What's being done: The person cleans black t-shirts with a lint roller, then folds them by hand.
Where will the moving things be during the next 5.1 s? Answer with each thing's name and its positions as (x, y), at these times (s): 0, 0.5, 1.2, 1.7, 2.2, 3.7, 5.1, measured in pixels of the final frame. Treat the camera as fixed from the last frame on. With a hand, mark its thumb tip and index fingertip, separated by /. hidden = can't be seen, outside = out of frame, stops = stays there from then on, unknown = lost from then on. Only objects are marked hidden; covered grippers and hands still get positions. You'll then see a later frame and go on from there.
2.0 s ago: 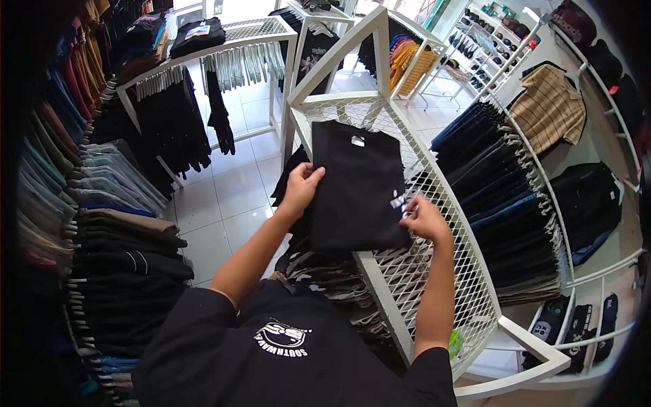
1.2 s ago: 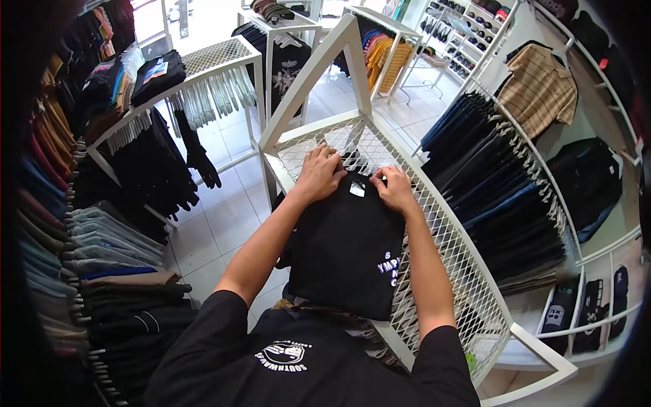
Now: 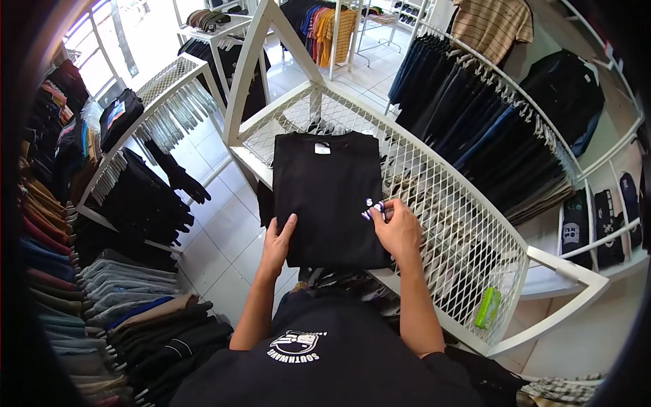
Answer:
folded black t-shirt with white and purple lettering: (330, 200) (323, 211) (247, 214) (142, 196) (125, 148) (123, 120) (127, 123)
left hand: (293, 215)/(289, 210) (291, 237)/(289, 228) (191, 212)/(199, 189) (105, 206)/(108, 195) (95, 152)/(99, 149) (105, 131)/(100, 135) (115, 107)/(109, 110)
right hand: (374, 210)/(388, 209) (374, 208)/(373, 204) (252, 203)/(266, 185) (130, 180)/(136, 161) (123, 124)/(127, 114) (131, 102)/(136, 97) (120, 103)/(123, 96)

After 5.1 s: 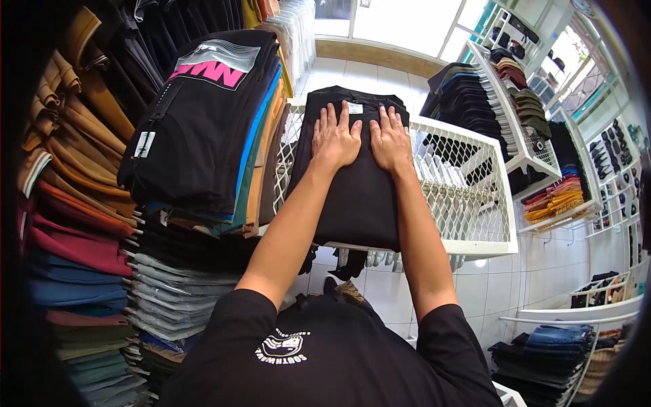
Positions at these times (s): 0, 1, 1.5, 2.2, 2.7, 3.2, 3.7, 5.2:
black t-shirt with dark graphic print: (356, 264) (356, 264) (356, 264) (357, 254) (355, 251) (355, 256) (355, 297) hidden
white hanger: hidden hidden hidden hidden hidden hidden (362, 275) outside
left hand: (359, 122)/(341, 101) (295, 314)/(290, 291) (302, 348)/(301, 334) (347, 269)/(356, 255) (344, 268)/(352, 253) (339, 268)/(350, 254) (337, 294)/(346, 280) outside
right hand: (372, 123)/(384, 108) (341, 310)/(348, 299) (332, 333)/(334, 326) (362, 263)/(369, 254) (358, 251)/(362, 248) (354, 261)/(362, 252) (354, 319)/(356, 315) unknown

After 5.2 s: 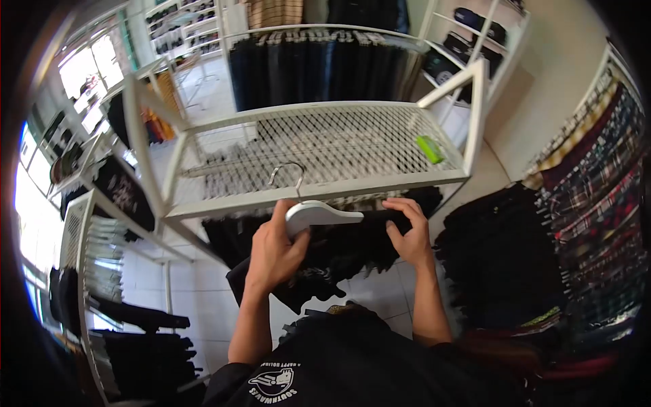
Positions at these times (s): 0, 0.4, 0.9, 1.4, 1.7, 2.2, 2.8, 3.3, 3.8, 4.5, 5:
black t-shirt with dark graphic print: (320, 254) (386, 216) (341, 242) (276, 290) (250, 313) (227, 337) (228, 342) (230, 346) (227, 344) (208, 340) (217, 339)
white hanger: (308, 214) (358, 186) (296, 212) (222, 257) (214, 281) (192, 312) (201, 322) (205, 333) (212, 344) (215, 358) (226, 353)
green lint brush: (429, 150) (434, 144) (410, 168) (335, 222) (303, 274) (254, 307) (254, 293) (260, 271) (246, 280) (256, 261) (253, 271)
left hand: (305, 230)/(297, 210) (357, 199)/(347, 186) (303, 229)/(291, 217) (234, 277)/(222, 260) (223, 300)/(213, 281) (203, 322)/(196, 311) (213, 325)/(211, 319) (217, 335)/(208, 341) (208, 353)/(201, 351) (211, 360)/(203, 358) (221, 358)/(211, 353)
right hand: (390, 222)/(388, 206) (429, 151)/(436, 138) (398, 179)/(415, 157) (330, 226)/(352, 200) (302, 275)/(323, 242) (257, 302)/(272, 263) (253, 292)/(259, 259) (258, 273)/(265, 245) (250, 279)/(252, 247) (258, 265)/(259, 233) (256, 270)/(255, 241)

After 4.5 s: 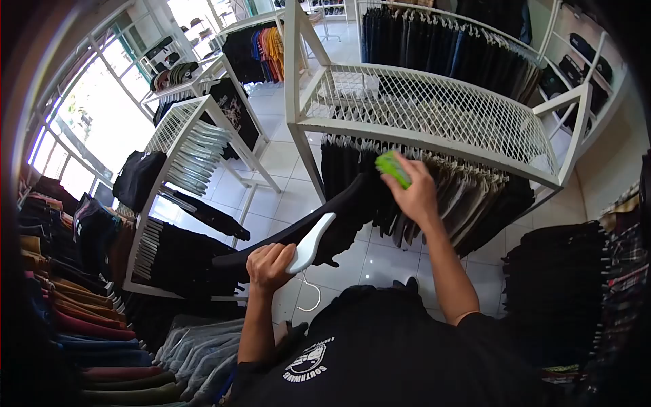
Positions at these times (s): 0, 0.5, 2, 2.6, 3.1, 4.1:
black t-shirt with dark graphic print: (310, 229) (318, 233) (318, 228) (309, 228) (314, 230) (290, 240)
white hanger: (304, 250) (316, 251) (278, 205) (262, 207) (269, 214) (290, 247)
green lint brush: (393, 169) (390, 174) (370, 179) (416, 147) (407, 160) (340, 175)
left hand: (298, 252)/(292, 246) (306, 256)/(301, 246) (275, 201)/(284, 222) (261, 201)/(272, 224) (286, 220)/(284, 217) (285, 255)/(275, 251)
right hand: (385, 180)/(395, 154) (384, 181)/(392, 157) (362, 191)/(380, 166) (399, 148)/(425, 136) (398, 164)/(418, 143) (335, 186)/(340, 154)

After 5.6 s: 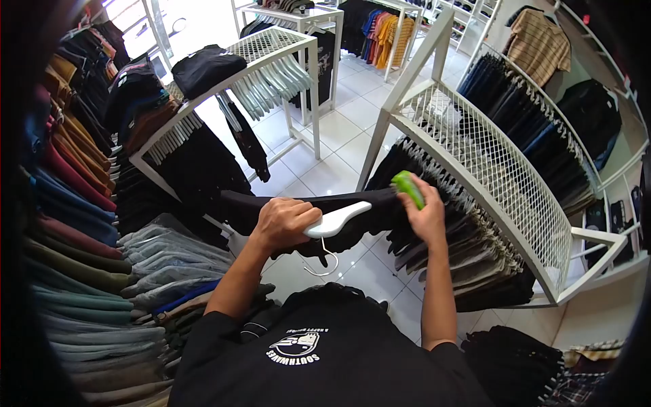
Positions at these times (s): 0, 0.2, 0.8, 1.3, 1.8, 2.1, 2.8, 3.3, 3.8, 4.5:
black t-shirt with dark graphic print: (320, 219) (320, 225) (326, 233) (329, 212) (340, 215) (312, 200) (343, 172) (338, 212) (330, 222) (328, 218)
white hanger: (327, 223) (320, 223) (330, 206) (337, 144) (331, 134) (316, 117) (319, 106) (344, 142) (339, 170) (311, 182)
green lint brush: (408, 189) (419, 191) (412, 197) (389, 210) (361, 210) (364, 203) (316, 200) (397, 170) (395, 185) (437, 184)
left hand: (315, 225)/(312, 218) (307, 226)/(306, 219) (317, 208)/(317, 203) (343, 175)/(342, 140) (353, 143)/(336, 143) (314, 126)/(304, 134) (317, 109)/(317, 136) (340, 147)/(332, 172) (341, 183)/(339, 181) (314, 196)/(316, 185)
right hand: (402, 194)/(413, 176) (413, 193)/(424, 178) (407, 202)/(417, 185) (375, 241)/(375, 202) (339, 231)/(361, 191) (357, 214)/(369, 185) (310, 211)/(326, 181) (376, 175)/(415, 152) (378, 188)/(413, 167) (428, 180)/(447, 178)

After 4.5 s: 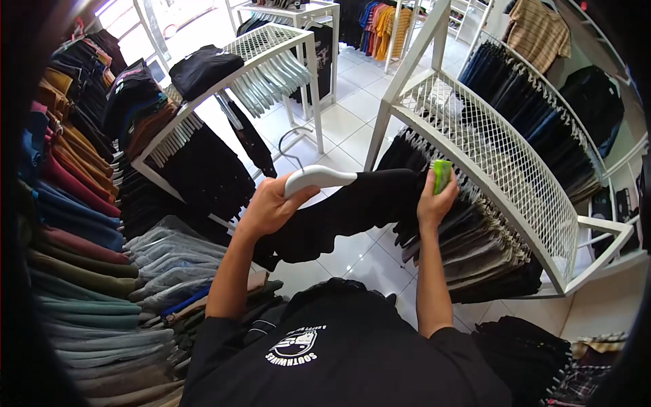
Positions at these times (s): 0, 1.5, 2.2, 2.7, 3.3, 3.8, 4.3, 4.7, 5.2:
black t-shirt with dark graphic print: (331, 214) (326, 206) (301, 202) (305, 206) (304, 204) (337, 205) (389, 214) (474, 234) (525, 272)
white hanger: (312, 178) (322, 208) (331, 222) (334, 223) (326, 221) (316, 182) (386, 151) (482, 191) (541, 245)
green lint brush: (440, 175) (424, 176) (370, 180) (374, 175) (423, 168) (433, 180) (469, 206) (516, 257) (565, 264)
left hand: (315, 192)/(317, 181) (301, 213)/(326, 194) (313, 223)/(338, 210) (315, 228)/(339, 215) (310, 226)/(329, 209) (314, 190)/(311, 181) (383, 144)/(382, 157) (485, 188)/(474, 197) (546, 247)/(535, 240)
right hand: (432, 171)/(450, 168) (418, 176)/(432, 161) (364, 194)/(368, 164) (370, 183)/(373, 163) (417, 169)/(432, 157) (418, 183)/(447, 172) (459, 205)/(485, 203) (505, 251)/(528, 256) (558, 266)/(572, 267)

